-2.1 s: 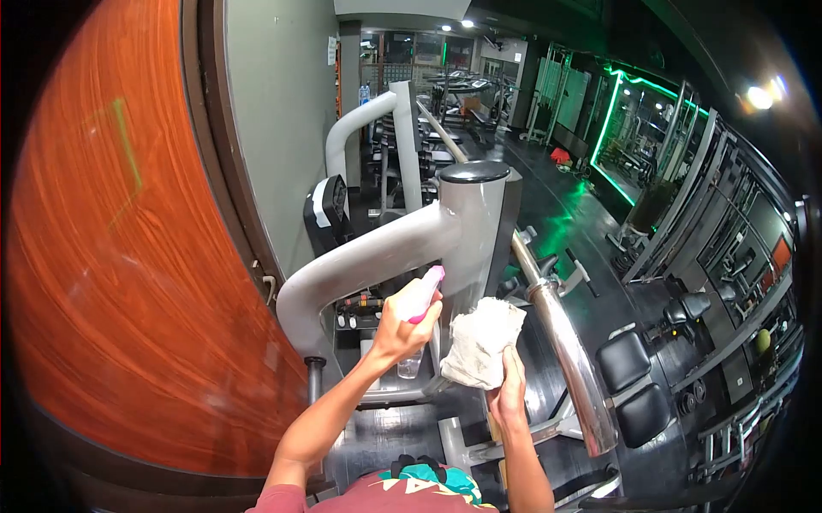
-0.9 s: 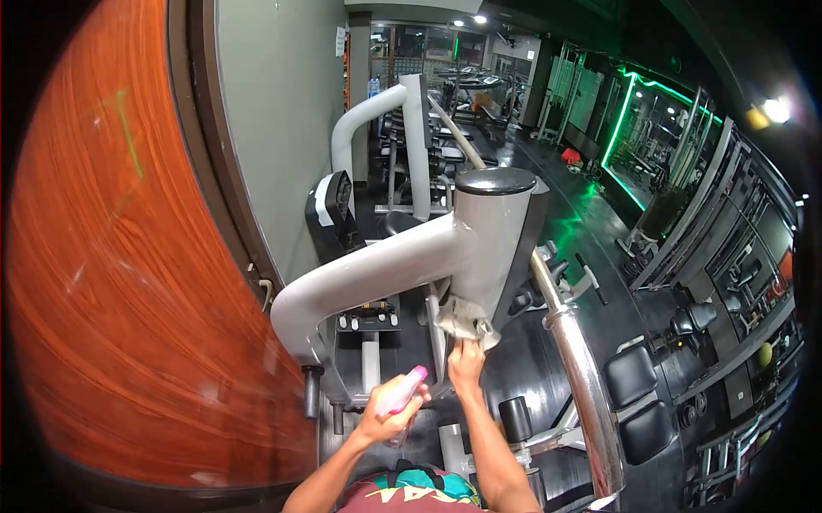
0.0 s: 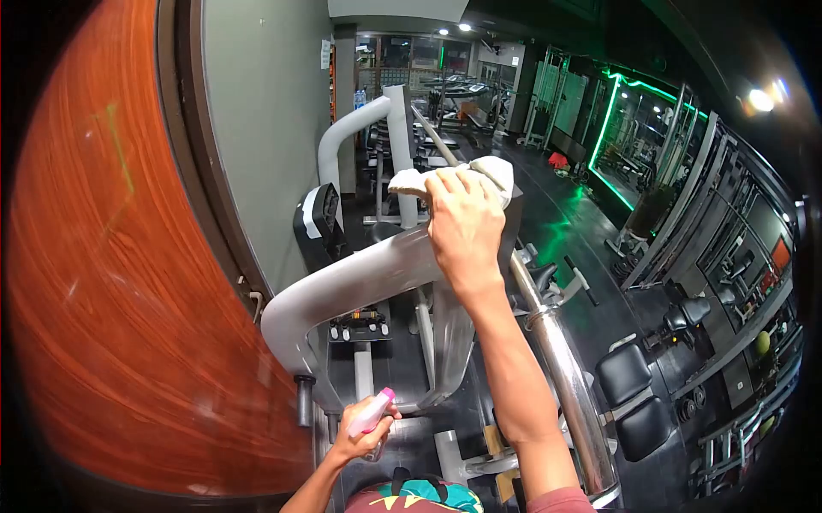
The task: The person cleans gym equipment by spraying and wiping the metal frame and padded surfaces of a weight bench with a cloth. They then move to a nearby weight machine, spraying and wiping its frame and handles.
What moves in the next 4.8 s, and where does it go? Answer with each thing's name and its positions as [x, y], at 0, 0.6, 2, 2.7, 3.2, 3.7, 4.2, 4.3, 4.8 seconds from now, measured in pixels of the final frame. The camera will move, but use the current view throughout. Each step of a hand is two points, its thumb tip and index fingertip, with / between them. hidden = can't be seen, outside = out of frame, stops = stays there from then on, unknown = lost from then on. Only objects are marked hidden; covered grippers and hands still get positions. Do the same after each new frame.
spray bottle with pink nozzle: [372, 416] [380, 424] [388, 438] [370, 433] [376, 431] [368, 428] [367, 415] [372, 414] [378, 411]
off-white cleaning cloth: [460, 180] [462, 303] [477, 344] [472, 237] [477, 340] [467, 242] [459, 341] [489, 304] [470, 314]
left hand: [390, 419]/[394, 409] [398, 431]/[400, 416] [404, 442]/[407, 430] [387, 439]/[389, 421] [390, 434]/[395, 422] [387, 433]/[388, 419] [388, 420]/[393, 401] [391, 419]/[396, 399] [398, 415]/[404, 396]
right hand: [439, 199]/[436, 189] [461, 320]/[460, 313] [469, 354]/[469, 356] [473, 267]/[471, 246] [485, 343]/[484, 332] [460, 274]/[460, 254] [469, 348]/[479, 331] [484, 326]/[498, 301] [461, 334]/[454, 304]

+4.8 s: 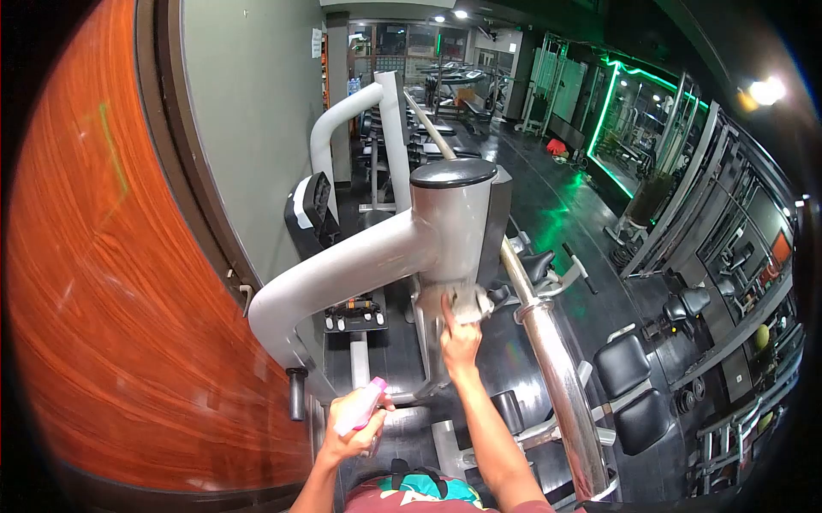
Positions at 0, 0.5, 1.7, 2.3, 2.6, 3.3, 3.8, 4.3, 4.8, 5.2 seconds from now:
spray bottle with pink nozzle: [361, 408] [364, 408] [356, 424] [344, 417] [343, 428] [342, 437] [307, 414] [328, 345] [313, 385] [317, 443]
off-white cleaning cloth: [460, 305] [511, 202] [471, 282] [461, 271] [431, 307] [427, 288] [449, 342] [456, 326] [382, 233] [353, 255]
left hand: [383, 412]/[387, 393] [383, 411]/[388, 397] [373, 425]/[377, 411] [364, 421]/[368, 402] [363, 429]/[365, 410] [362, 439]/[364, 419] [330, 416]/[327, 394] [350, 349]/[345, 315] [330, 388]/[319, 355] [333, 442]/[329, 420]
right hand: [451, 326]/[443, 295] [496, 239]/[507, 195] [477, 299]/[484, 267] [475, 296]/[480, 259] [432, 329]/[428, 312] [422, 309]/[416, 293] [453, 360]/[457, 335] [469, 340]/[481, 315] [383, 275]/[357, 246] [352, 279]/[339, 264]

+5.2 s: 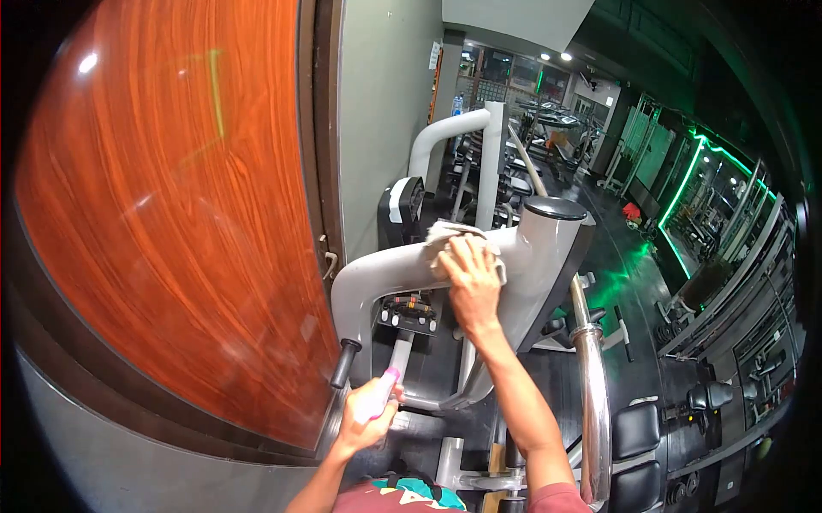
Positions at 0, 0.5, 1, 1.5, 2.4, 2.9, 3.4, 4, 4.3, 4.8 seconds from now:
spray bottle with pink nozzle: [378, 398] [344, 440] [356, 433] [366, 407] [335, 396] [320, 395] [350, 389] [316, 410] [310, 417] [327, 407]
off-white cleaning cloth: [462, 250] [416, 257] [441, 257] [475, 244] [329, 284] [337, 284] [475, 250] [337, 280] [342, 318] [349, 262]
left hand: [391, 400]/[398, 379] [364, 444]/[366, 431] [374, 434]/[376, 419] [380, 409]/[381, 391] [351, 393]/[351, 383] [336, 394]/[337, 383] [366, 393]/[369, 381] [334, 409]/[335, 398] [326, 413]/[328, 403] [344, 409]/[345, 397]
right hand: [455, 269]/[449, 254] [398, 280]/[396, 263] [435, 269]/[423, 251] [484, 237]/[482, 228] [320, 285]/[320, 283] [325, 296]/[329, 288] [488, 241]/[478, 233] [329, 277]/[327, 274] [320, 322]/[322, 318] [340, 273]/[345, 263]

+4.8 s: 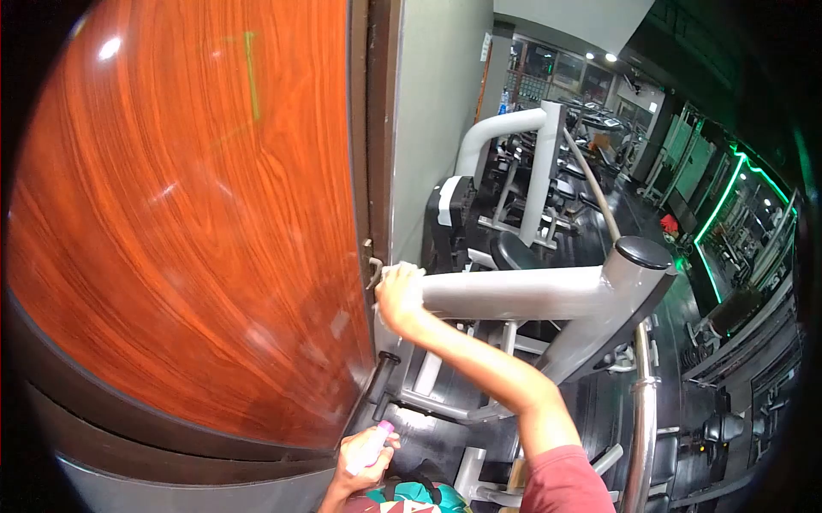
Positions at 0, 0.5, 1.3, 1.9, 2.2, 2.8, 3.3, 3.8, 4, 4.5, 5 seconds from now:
spray bottle with pink nozzle: [371, 448] [406, 441] [398, 436] [401, 436] [399, 438] [401, 437] [394, 441] [395, 438] [392, 441] [385, 439] hidden
off-white cleaning cloth: [401, 278] [552, 282] [570, 311] [533, 328] [423, 334] [563, 318] [498, 348] [469, 316] [432, 333] [552, 279] [386, 337]
left hand: [390, 449]/[392, 438] [424, 446]/[432, 433] [420, 439]/[425, 431] [421, 441]/[427, 431] [420, 441]/[425, 431] [421, 441]/[428, 429] [415, 445]/[421, 434] [416, 443]/[421, 433] [414, 446]/[418, 436] [405, 443]/[409, 435] unknown
right hand: [390, 290]/[396, 278] [578, 297]/[569, 273] [557, 348]/[570, 315] [534, 338]/[562, 324] [445, 349]/[452, 330] [535, 338]/[548, 308] [518, 361]/[532, 347] [451, 343]/[447, 322] [446, 349]/[442, 331] [528, 306]/[523, 274] [407, 345]/[398, 327]

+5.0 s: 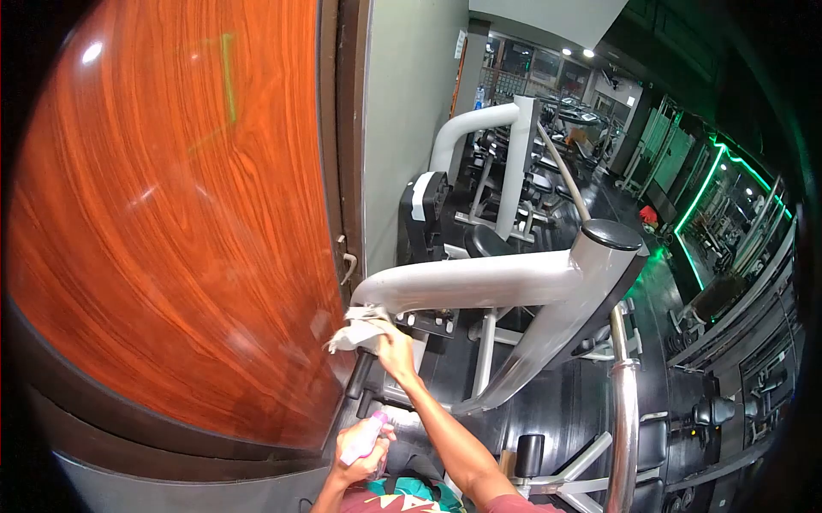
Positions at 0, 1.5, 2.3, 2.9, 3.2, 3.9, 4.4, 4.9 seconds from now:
spray bottle with pink nozzle: hidden [341, 440] [320, 440] [319, 438] [326, 442] [328, 448] [344, 429] [351, 410]
off-white cleaning cloth: [361, 330] [441, 340] [348, 351] [390, 288] [367, 294] [363, 358] [427, 390] [425, 389]
right hand: [382, 337]/[372, 319] [450, 361]/[456, 350] [361, 359]/[355, 350] [384, 316]/[363, 295] [363, 325]/[348, 307] [365, 373]/[351, 364] [437, 391]/[428, 386] [435, 387]/[429, 383]

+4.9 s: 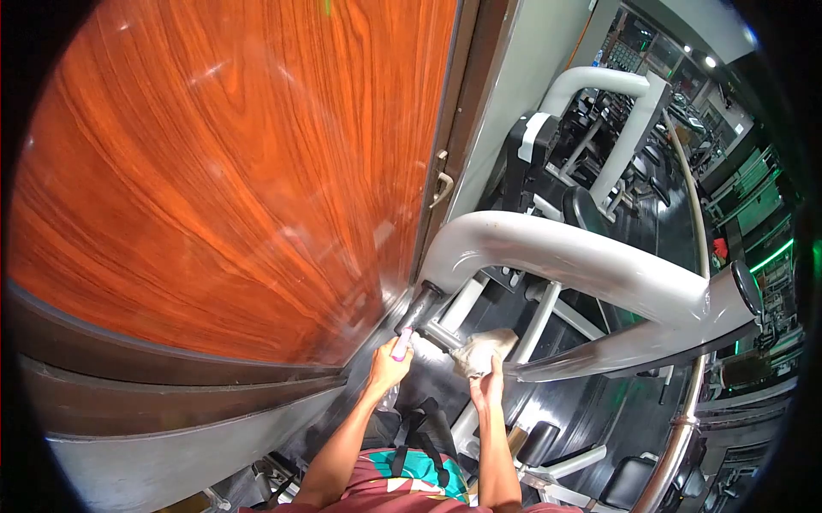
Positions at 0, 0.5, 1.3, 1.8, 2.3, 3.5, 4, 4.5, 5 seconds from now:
spray bottle with pink nozzle: [398, 355] [373, 385] [358, 389] [362, 387] [365, 388] [361, 390] [355, 396] [357, 401] [374, 393]
off-white cleaning cloth: [483, 353] [410, 305] [409, 307] [423, 302] [419, 310] [433, 331] [404, 350] [405, 307] [488, 345]
left hand: [409, 349]/[409, 346] [388, 384]/[388, 380] [374, 392]/[373, 386] [380, 388]/[379, 382] [381, 390]/[381, 383] [378, 390]/[378, 383] [373, 395]/[373, 388] [376, 400]/[376, 394] [396, 393]/[396, 386]
right hand: [495, 355]/[490, 347] [405, 324]/[398, 308] [417, 332]/[410, 317] [430, 309]/[429, 293] [433, 317]/[430, 303] [446, 335]/[452, 324] [423, 354]/[420, 340] [393, 314]/[392, 313] [515, 352]/[512, 339]

